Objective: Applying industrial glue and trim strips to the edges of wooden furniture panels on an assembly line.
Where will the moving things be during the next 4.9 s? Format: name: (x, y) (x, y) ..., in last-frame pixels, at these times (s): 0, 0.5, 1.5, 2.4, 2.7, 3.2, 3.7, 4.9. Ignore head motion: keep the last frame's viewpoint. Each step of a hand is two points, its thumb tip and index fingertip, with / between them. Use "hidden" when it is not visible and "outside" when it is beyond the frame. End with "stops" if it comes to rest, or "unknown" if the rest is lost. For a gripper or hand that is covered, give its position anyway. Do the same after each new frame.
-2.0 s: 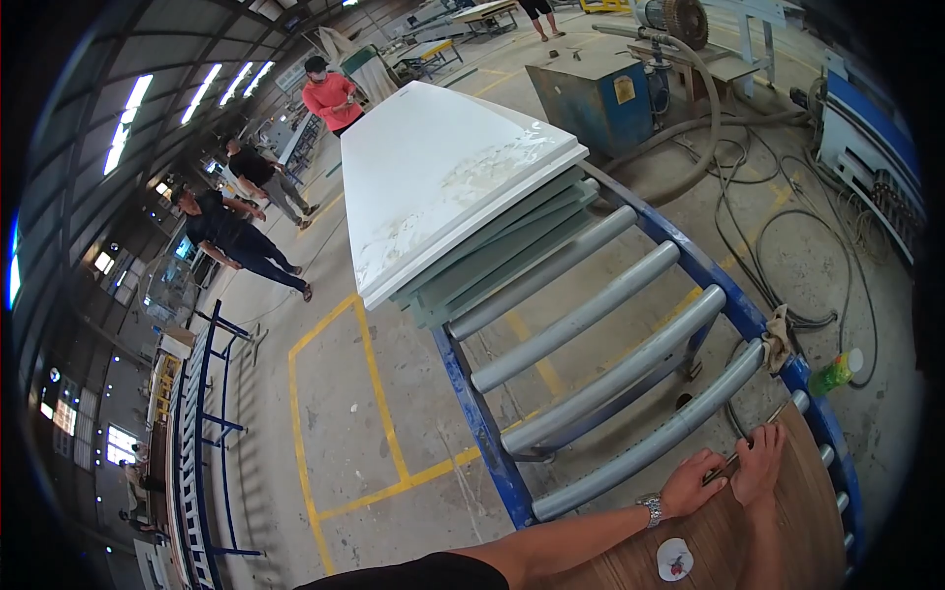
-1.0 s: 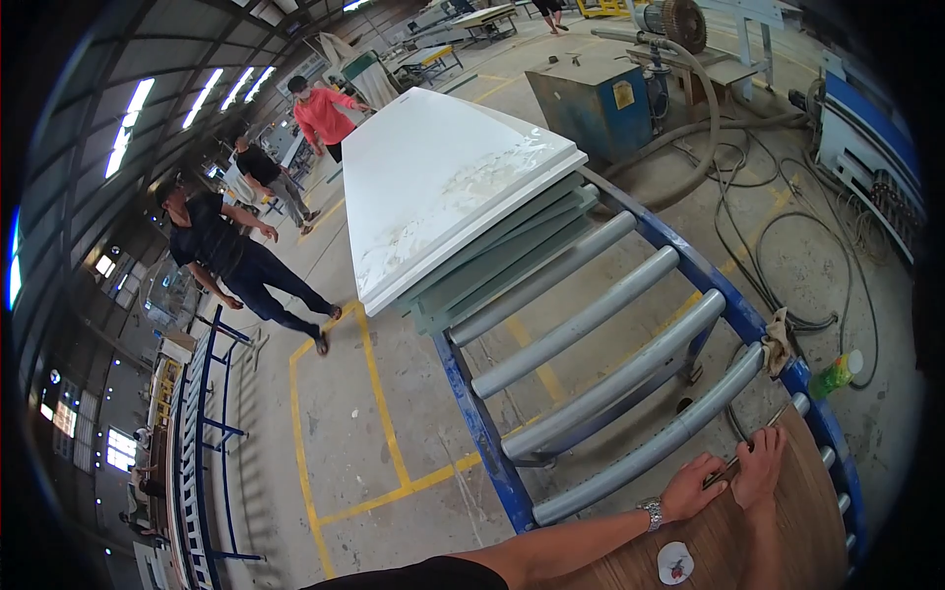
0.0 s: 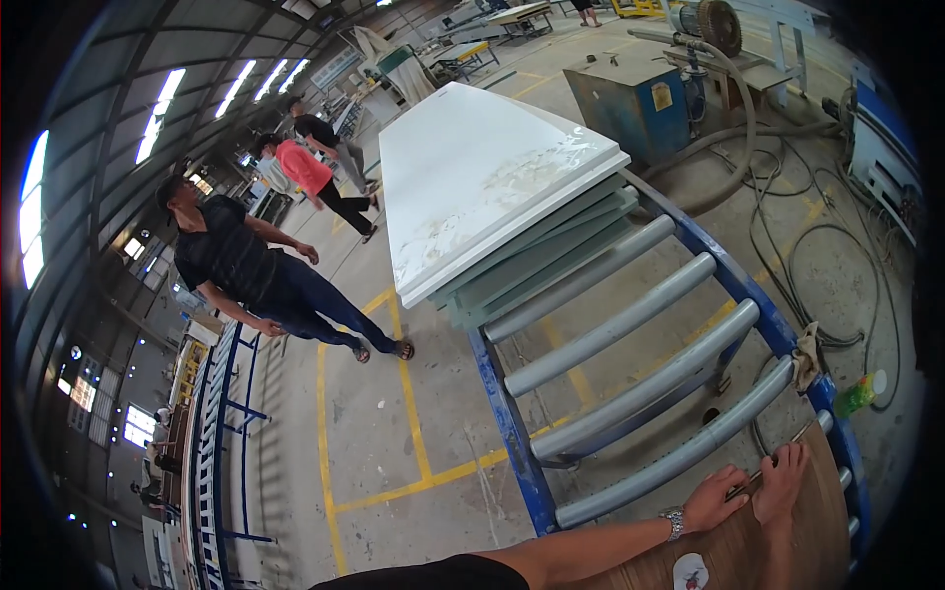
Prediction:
white glue bottle with red nozzle: (690, 572) (690, 572) (690, 572) (690, 572) (690, 572) (685, 578) (666, 571) outside
left hand: (742, 499)/(745, 484) (742, 499)/(745, 484) (743, 499)/(743, 481) (660, 540)/(666, 529) (651, 552)/(659, 540) outside/(698, 559) (642, 583)/(671, 556) outside
right hand: (759, 472)/(769, 469) (761, 472)/(770, 469) (801, 476)/(814, 459) (759, 553)/(775, 540) (766, 555)/(770, 541) (756, 554)/(776, 539) (747, 546)/(770, 534) (754, 539)/(776, 527)

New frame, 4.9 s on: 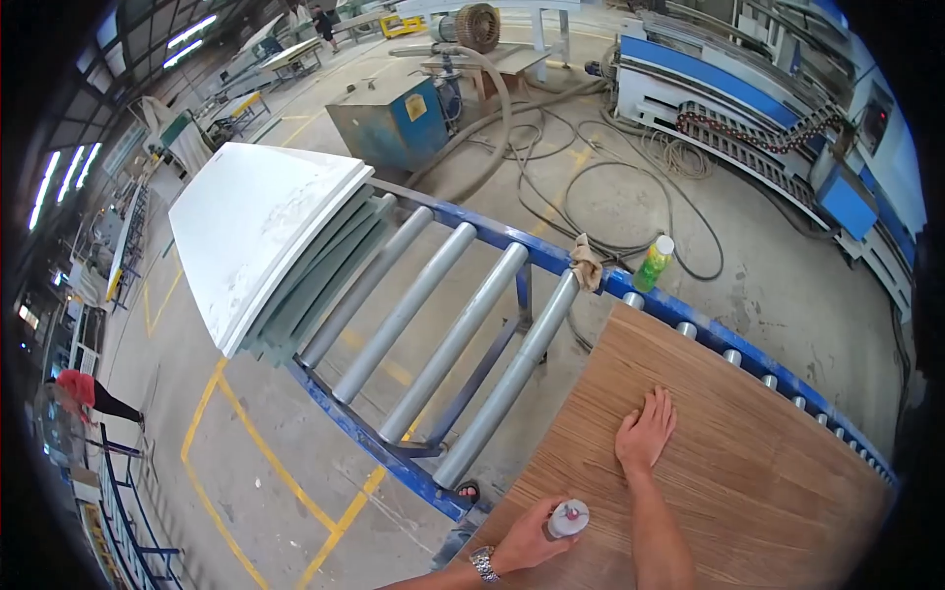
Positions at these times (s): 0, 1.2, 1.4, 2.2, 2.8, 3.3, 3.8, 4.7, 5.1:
white glue bottle with red nozzle: (567, 519) (525, 448) (530, 445) (538, 434) (530, 445) (552, 437) (549, 434) (561, 429) (564, 429)
left hand: (575, 537)/(569, 503) (536, 468)/(520, 436) (542, 461)/(527, 432) (550, 449)/(533, 427) (542, 465)/(531, 436) (561, 463)/(565, 426) (558, 464)/(563, 427) (566, 453)/(573, 420) (571, 455)/(577, 419)
right hand: (635, 414)/(649, 396) (640, 413)/(653, 390) (645, 418)/(657, 395) (643, 418)/(655, 396) (649, 419)/(659, 395) (664, 422)/(671, 396) unknown

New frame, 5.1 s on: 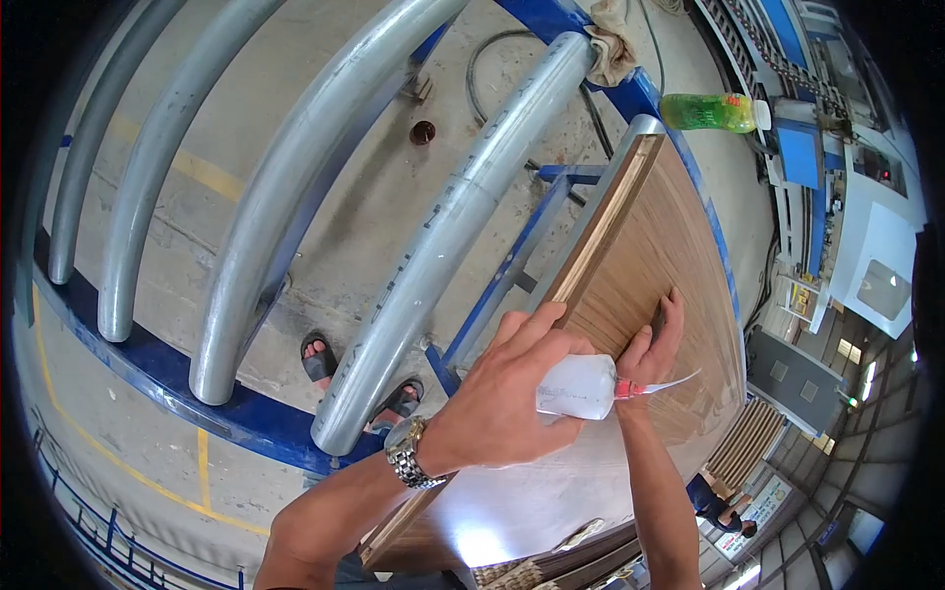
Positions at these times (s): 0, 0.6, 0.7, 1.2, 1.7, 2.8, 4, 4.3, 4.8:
white glue bottle with red nozzle: (576, 386) (572, 375) (576, 373) (578, 375) (577, 363) (578, 357) (464, 376) (481, 365) (483, 353)
left hand: (573, 417)/(582, 351) (567, 411)/(582, 347) (575, 406)/(588, 347) (579, 406)/(593, 346) (572, 397)/(588, 333) (571, 398)/(582, 343) (491, 401)/(458, 345) (509, 389)/(472, 335) (510, 378)/(472, 326)
right hand: (648, 329)/(666, 298) (641, 329)/(662, 298) (640, 328)/(661, 297) (636, 326)/(659, 296) (632, 320)/(654, 291) (650, 292)/(669, 272) (633, 311)/(656, 284) stops

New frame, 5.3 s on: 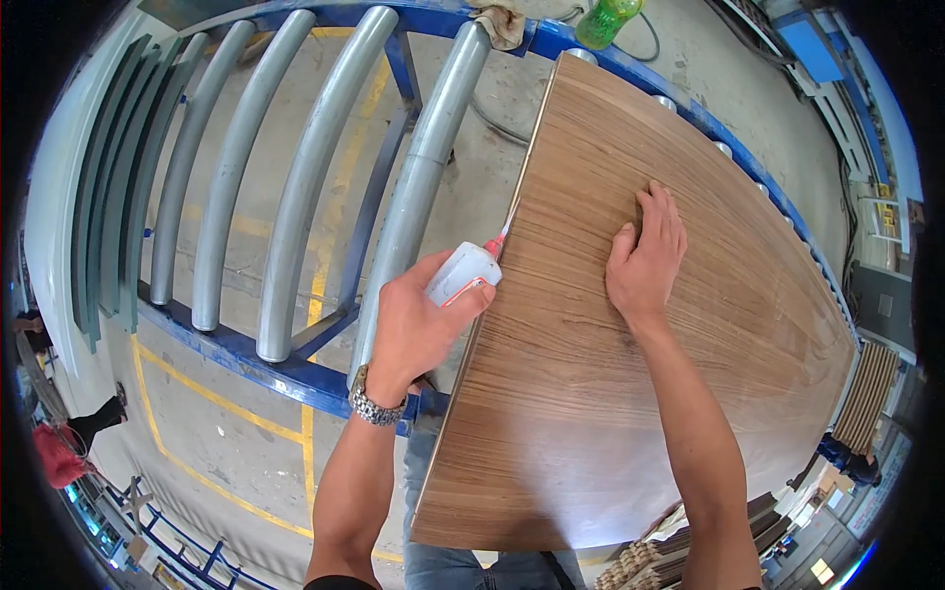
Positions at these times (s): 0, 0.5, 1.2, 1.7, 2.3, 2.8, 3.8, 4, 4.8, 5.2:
white glue bottle with red nozzle: (464, 276) (467, 272) (462, 309) (460, 335) (462, 342) (458, 336) (459, 337) (458, 337) (459, 338) (451, 334)
left hand: (489, 292)/(457, 263) (492, 288)/(461, 260) (486, 324)/(454, 286) (486, 351)/(450, 317) (488, 351)/(450, 319) (487, 348)/(436, 321) (489, 351)/(439, 321) (490, 351)/(439, 320) (486, 350)/(438, 321) (480, 351)/(432, 319)
right hand: (630, 229)/(643, 193) (631, 228)/(643, 194) (613, 233)/(629, 198) (610, 225)/(628, 192) stops

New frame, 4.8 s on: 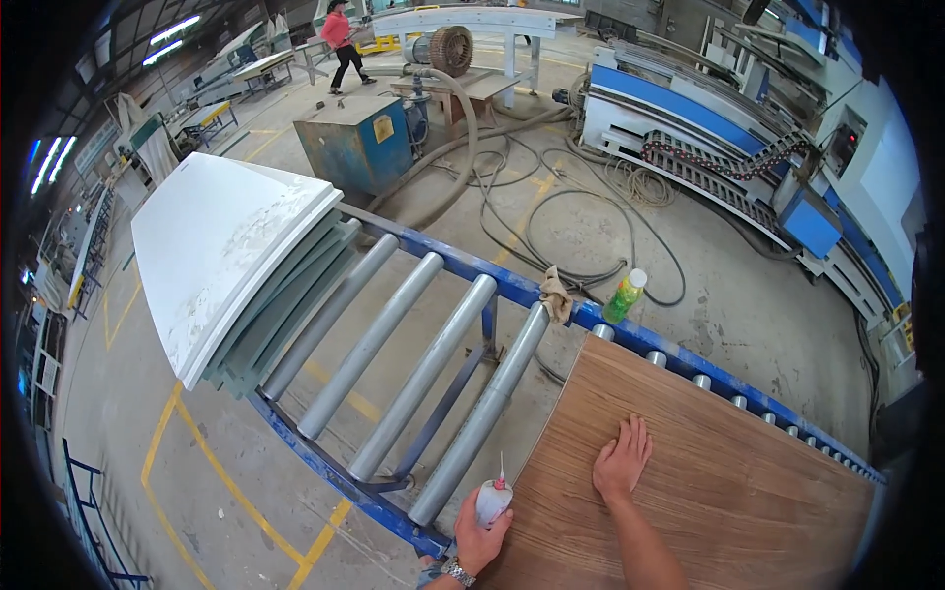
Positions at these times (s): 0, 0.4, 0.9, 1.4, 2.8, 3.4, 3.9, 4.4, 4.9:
white glue bottle with red nozzle: (493, 501) (489, 497) (499, 468) (519, 462) (522, 452) (527, 455) (523, 455) (525, 455) (510, 456)
left hand: (509, 512)/(482, 488) (505, 511)/(479, 486) (514, 480)/(498, 456) (532, 473)/(518, 454) (533, 462)/(521, 459) (538, 464)/(526, 465) (533, 465)/(521, 466) (536, 464)/(525, 467) (526, 458)/(518, 462)

